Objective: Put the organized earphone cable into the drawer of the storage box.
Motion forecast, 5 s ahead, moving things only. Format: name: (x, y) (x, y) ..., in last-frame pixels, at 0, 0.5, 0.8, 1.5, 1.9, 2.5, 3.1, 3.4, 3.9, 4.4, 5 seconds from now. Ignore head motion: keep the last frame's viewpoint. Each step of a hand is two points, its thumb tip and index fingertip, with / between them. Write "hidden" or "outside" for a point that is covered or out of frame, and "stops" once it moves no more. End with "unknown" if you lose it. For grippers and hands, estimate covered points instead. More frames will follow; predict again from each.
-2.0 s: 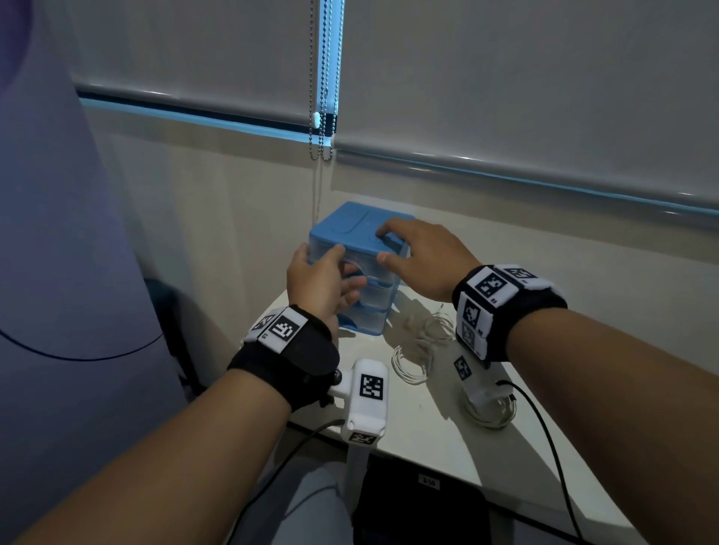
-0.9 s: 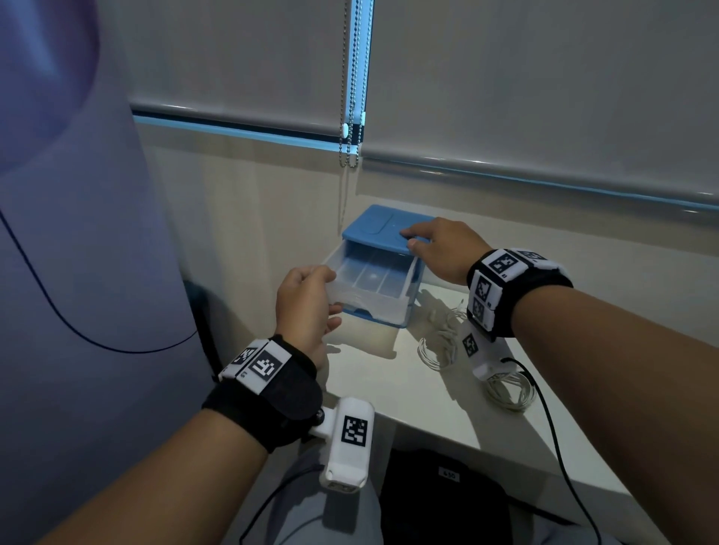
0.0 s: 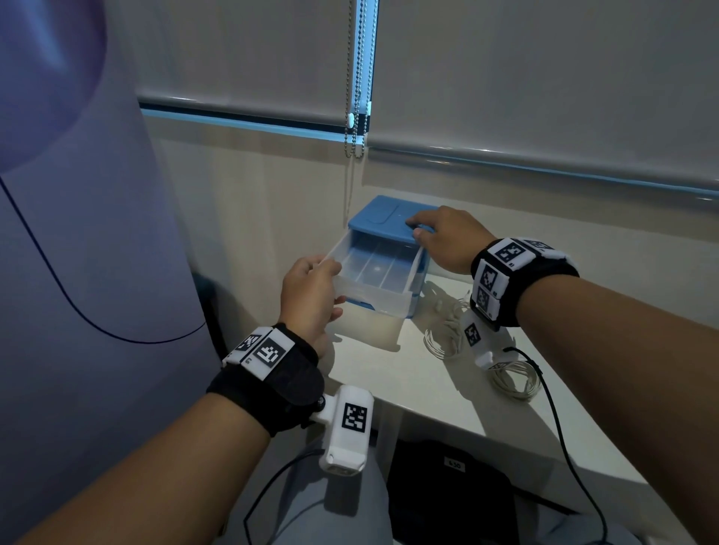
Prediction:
thick off-white coiled cable: (515, 379) (515, 379) (515, 379) (510, 378) (508, 376) (506, 375) (508, 345) (502, 287) (381, 242) (361, 259) (355, 258)
left hand: (334, 262)/(337, 258) (332, 254)/(338, 254) (329, 242)/(318, 232) (499, 305)/(500, 312) (441, 283)/(447, 272) (448, 282)/(458, 254) (517, 346)/(495, 362) (496, 277)/(488, 263) (373, 227)/(370, 229) (353, 247)/(351, 243) (333, 246)/(347, 222)
right hand: (416, 228)/(409, 222) (417, 228)/(408, 220) (435, 227)/(430, 204) (503, 368)/(499, 348) (501, 360)/(502, 346) (511, 371)/(496, 350) (509, 336)/(521, 340) (500, 281)/(508, 286) (387, 235)/(398, 237) (367, 253)/(380, 245) (373, 258)/(370, 263)

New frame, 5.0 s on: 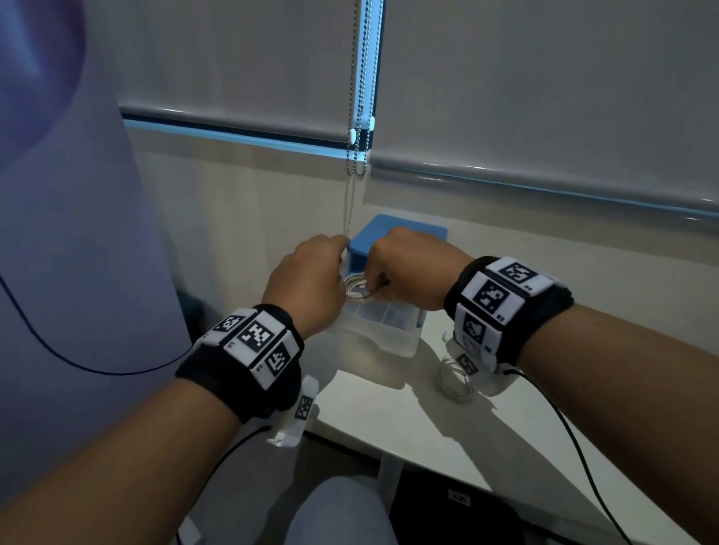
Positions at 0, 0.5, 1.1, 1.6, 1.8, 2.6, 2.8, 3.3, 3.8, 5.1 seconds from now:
thick off-white coiled cable: (358, 288) (363, 276) (362, 274) (378, 275) stops
white coiled cable: (455, 380) (455, 380) (455, 380) (455, 380) (455, 380) (463, 388) (462, 395) (474, 410) (493, 376) (377, 305)
left hand: (334, 274)/(349, 247) (333, 281)/(355, 258) (336, 272)/(352, 248) (357, 265)/(362, 234) (412, 258)/(424, 244) (451, 372)/(442, 373) (450, 375)/(442, 373) (455, 395)/(457, 396) (497, 346)/(501, 341) (360, 284)/(379, 276)
right hand: (379, 288)/(375, 293) (386, 262)/(385, 265) (373, 264)/(365, 251) (404, 254)/(398, 249) (451, 289)/(453, 297) (468, 390)/(493, 383) (471, 397)/(489, 387) (480, 401)/(483, 385) (496, 361)/(509, 367) (377, 312)/(384, 300)

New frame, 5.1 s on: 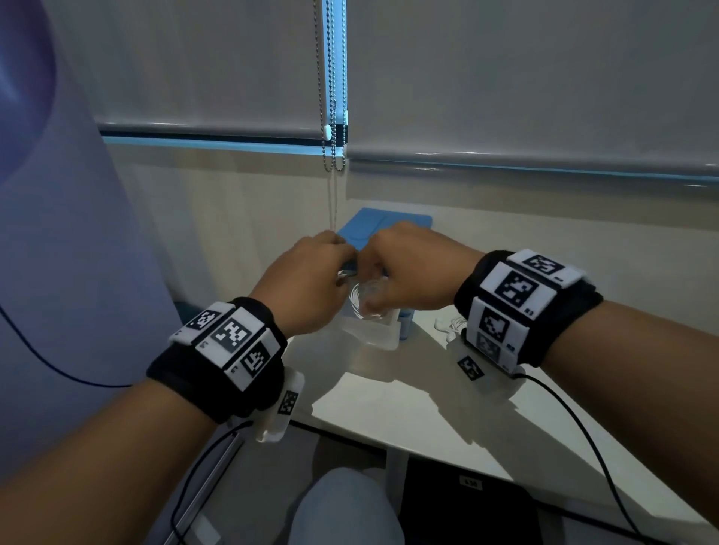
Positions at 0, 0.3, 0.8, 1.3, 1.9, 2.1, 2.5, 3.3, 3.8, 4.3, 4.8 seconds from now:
white coiled cable: (362, 299) (357, 292) (369, 291) (375, 287) (383, 282) (383, 282) (383, 282) (383, 282) (383, 282) hidden hidden
thin white earphone cable: (452, 329) (452, 329) (452, 329) (452, 329) (452, 329) (452, 329) (477, 328) (512, 343) (498, 273) (356, 270) (349, 290)
left hand: (343, 280)/(362, 270) (318, 287)/(354, 269) (314, 286)/(356, 262) (401, 241)/(421, 220) (470, 345)/(461, 345) (460, 345)/(452, 349) (467, 341)/(454, 355) (497, 334)/(500, 352) (486, 264)/(485, 285) (346, 256)/(348, 266) (338, 279)/(349, 265)
right hand: (360, 306)/(368, 294) (365, 307)/(358, 291) (379, 292)/(372, 281) (434, 250)/(439, 254) (500, 333)/(514, 352) (487, 326)/(513, 346) (492, 321)/(500, 317) (518, 350)/(538, 354) (505, 286)/(518, 289) (375, 271)/(376, 263) (362, 276)/(358, 271)

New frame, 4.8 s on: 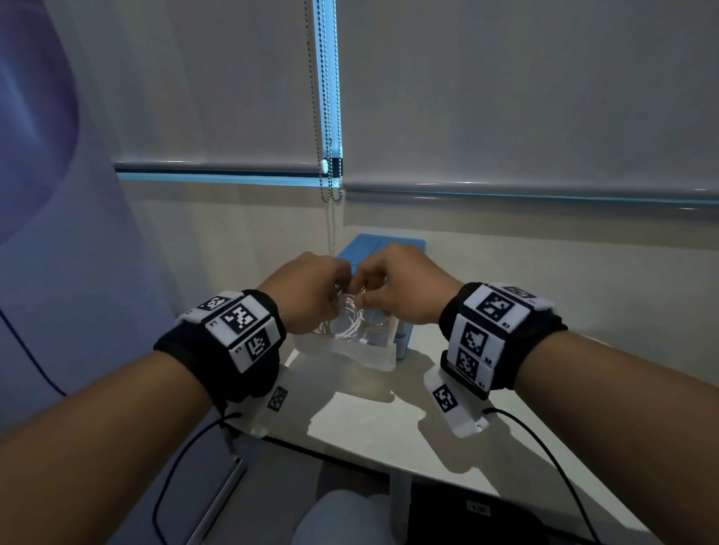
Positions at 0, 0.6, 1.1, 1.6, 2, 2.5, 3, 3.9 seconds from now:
clear plastic drawer: (357, 340) (357, 340) (356, 328) (362, 297) (369, 294) (382, 297) stops
thin white earphone cable: (346, 315) (341, 320) (355, 302) hidden hidden hidden hidden hidden
left hand: (335, 305)/(346, 290) (332, 309)/(337, 307) (346, 328)/(357, 320) (358, 295)/(357, 257) (353, 283)/(360, 262) (358, 287)/(363, 266) (364, 286)/(363, 269) (368, 272)/(361, 266)
right hand: (358, 301)/(354, 297) (344, 310)/(342, 304) (352, 333)/(350, 325) (375, 286)/(375, 264) (386, 285)/(387, 254) (394, 286)/(388, 264) (400, 297)/(393, 277) (414, 270)/(391, 259)

